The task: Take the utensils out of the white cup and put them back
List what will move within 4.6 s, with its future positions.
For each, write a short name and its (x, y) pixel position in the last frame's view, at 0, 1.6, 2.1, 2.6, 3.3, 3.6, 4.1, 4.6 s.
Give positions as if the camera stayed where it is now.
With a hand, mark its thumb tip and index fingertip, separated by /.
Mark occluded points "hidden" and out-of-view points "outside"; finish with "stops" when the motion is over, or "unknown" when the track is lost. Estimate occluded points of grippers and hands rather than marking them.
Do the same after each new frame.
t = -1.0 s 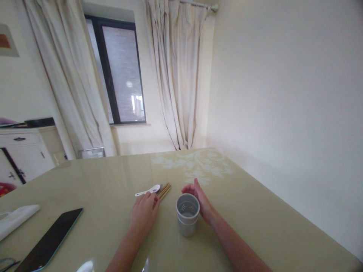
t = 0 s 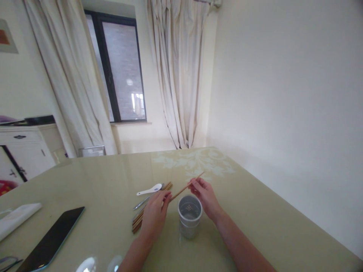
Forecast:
wooden chopstick: hidden (211, 183) (185, 191) stops
wooden chopstick: hidden hidden (169, 195) (181, 195) (196, 190) (196, 189) stops
left hand: (169, 195)/(171, 196) (156, 201)/(158, 201) (162, 200)/(163, 204) (175, 197)/(178, 203) (158, 202)/(160, 204) (160, 203)/(161, 204) (161, 205)/(164, 205) (168, 205)/(171, 207)
right hand: (193, 180)/(192, 183) (227, 168)/(221, 167) (195, 179)/(191, 182) (188, 183)/(187, 187) (200, 176)/(196, 179) (187, 187)/(185, 193) (195, 181)/(194, 181) (194, 181)/(190, 180)

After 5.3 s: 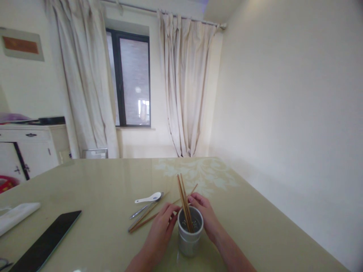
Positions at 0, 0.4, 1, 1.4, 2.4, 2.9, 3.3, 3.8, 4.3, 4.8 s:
wooden chopstick: (179, 209) (220, 190) (189, 201) (189, 201) (189, 201) (189, 201) (189, 201) hidden hidden hidden
wooden chopstick: (153, 217) (163, 209) (181, 206) (230, 187) (202, 203) (202, 203) (202, 203) hidden hidden hidden
wooden chopstick: (147, 212) (147, 212) (147, 212) (149, 212) (177, 208) (227, 190) (209, 198) hidden hidden hidden
left hand: (177, 212)/(182, 211) (157, 212)/(159, 213) (177, 212)/(183, 209) (166, 206)/(170, 205) (172, 210)/(173, 215) (176, 205)/(181, 201) (183, 208)/(185, 203) (185, 206)/(188, 208) (187, 206)/(187, 216) (189, 208)/(188, 219)
right hand: (190, 194)/(189, 199) (230, 180)/(227, 181) (186, 196)/(183, 203) (238, 180)/(231, 180) (187, 197)/(185, 204) (237, 181)/(236, 184) (214, 186)/(214, 188) (186, 200)/(184, 202) (186, 201)/(188, 206) (189, 197)/(190, 209)

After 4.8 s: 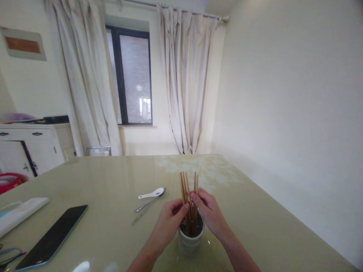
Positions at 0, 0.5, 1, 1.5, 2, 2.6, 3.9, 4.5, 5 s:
white utensil cup: (191, 237) (191, 237) (191, 237) (190, 240) (181, 226) stops
bundle of wooden chopsticks: (190, 202) (190, 204) (186, 206) (177, 196) stops
white ceramic spoon: (153, 194) (153, 194) (153, 194) (154, 195) (151, 181) (204, 194) (187, 216) stops
metal spoon: (150, 201) (150, 201) (150, 201) (150, 201) (150, 201) (156, 196) (212, 192) (187, 205) (175, 200)
metal spoon: (143, 212) (143, 212) (143, 212) hidden hidden hidden (156, 193) (157, 184) (201, 200)
left hand: (192, 204)/(191, 214) (194, 206)/(194, 212) (187, 202)/(192, 198) (144, 200)/(146, 198) (142, 188)/(144, 189) (149, 196)/(150, 195) (153, 190)/(155, 192) (151, 196)/(153, 199) (177, 216)/(182, 207)
right hand: (191, 193)/(192, 206) (190, 195)/(189, 201) (197, 189)/(190, 191) (203, 243)/(184, 209) (192, 198)/(192, 188) (207, 190)/(208, 187) (219, 188)/(215, 189) (192, 198)/(188, 197) (207, 197)/(201, 200)

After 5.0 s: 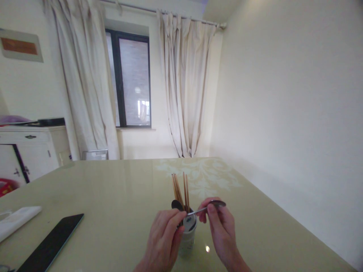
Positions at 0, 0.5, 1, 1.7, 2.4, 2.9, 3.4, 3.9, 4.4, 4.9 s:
white utensil cup: (187, 238) (187, 238) (187, 238) (219, 212) (232, 205) (232, 203) (232, 203) (232, 203) (202, 211) (172, 250)
metal spoon: (178, 207) (178, 210) (236, 190) stops
metal spoon: (206, 209) (198, 205) (252, 191) stops
left hand: (179, 225)/(185, 215) (181, 206)/(181, 203) (182, 221)/(187, 206) (197, 241)/(187, 211) (197, 240)/(196, 235) (187, 242)/(192, 232) unknown
right hand: (211, 203)/(204, 206) (196, 201)/(194, 207) (199, 215)/(189, 205) (214, 204)/(219, 197) (223, 207)/(238, 194) (162, 242)/(158, 235) (165, 259)/(163, 241) (255, 186)/(254, 188) (211, 190)/(202, 196) (178, 216)/(167, 217)

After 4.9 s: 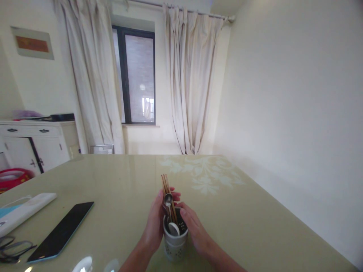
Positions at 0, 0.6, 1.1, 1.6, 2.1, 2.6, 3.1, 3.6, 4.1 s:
bundle of wooden chopsticks: (169, 196) (173, 195) (170, 195) (167, 201) (104, 190) (152, 192) stops
metal spoon: (168, 205) (168, 205) (168, 205) (168, 205) (182, 209) stops
metal spoon: (168, 200) (168, 200) (168, 200) (186, 199) stops
left hand: (163, 190)/(173, 191) (168, 192)/(175, 192) (172, 195)/(175, 190) (172, 195)/(173, 200) (113, 177)/(111, 176) (158, 187)/(158, 184) (159, 188)/(158, 185) stops

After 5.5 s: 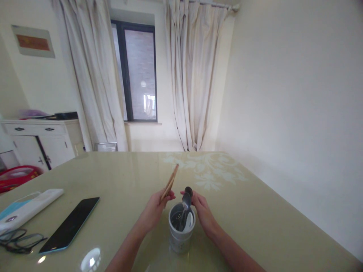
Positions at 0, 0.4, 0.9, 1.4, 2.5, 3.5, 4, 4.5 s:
bundle of wooden chopsticks: (168, 187) (165, 192) (173, 196) (173, 197) (171, 194) (173, 201) (175, 200) (177, 199)
left hand: (172, 194)/(174, 195) (154, 198)/(160, 196) (167, 196)/(171, 193) (163, 197)/(168, 190) (147, 181)/(156, 179) (158, 183)/(162, 193) (160, 183)/(157, 199) (161, 188)/(158, 203)
right hand: (193, 190)/(181, 194) (196, 185)/(183, 192) (193, 188)/(191, 192) (190, 192)/(188, 194) (192, 192)/(189, 191) (193, 193)/(191, 193) (192, 192)/(192, 194) (197, 185)/(194, 190)

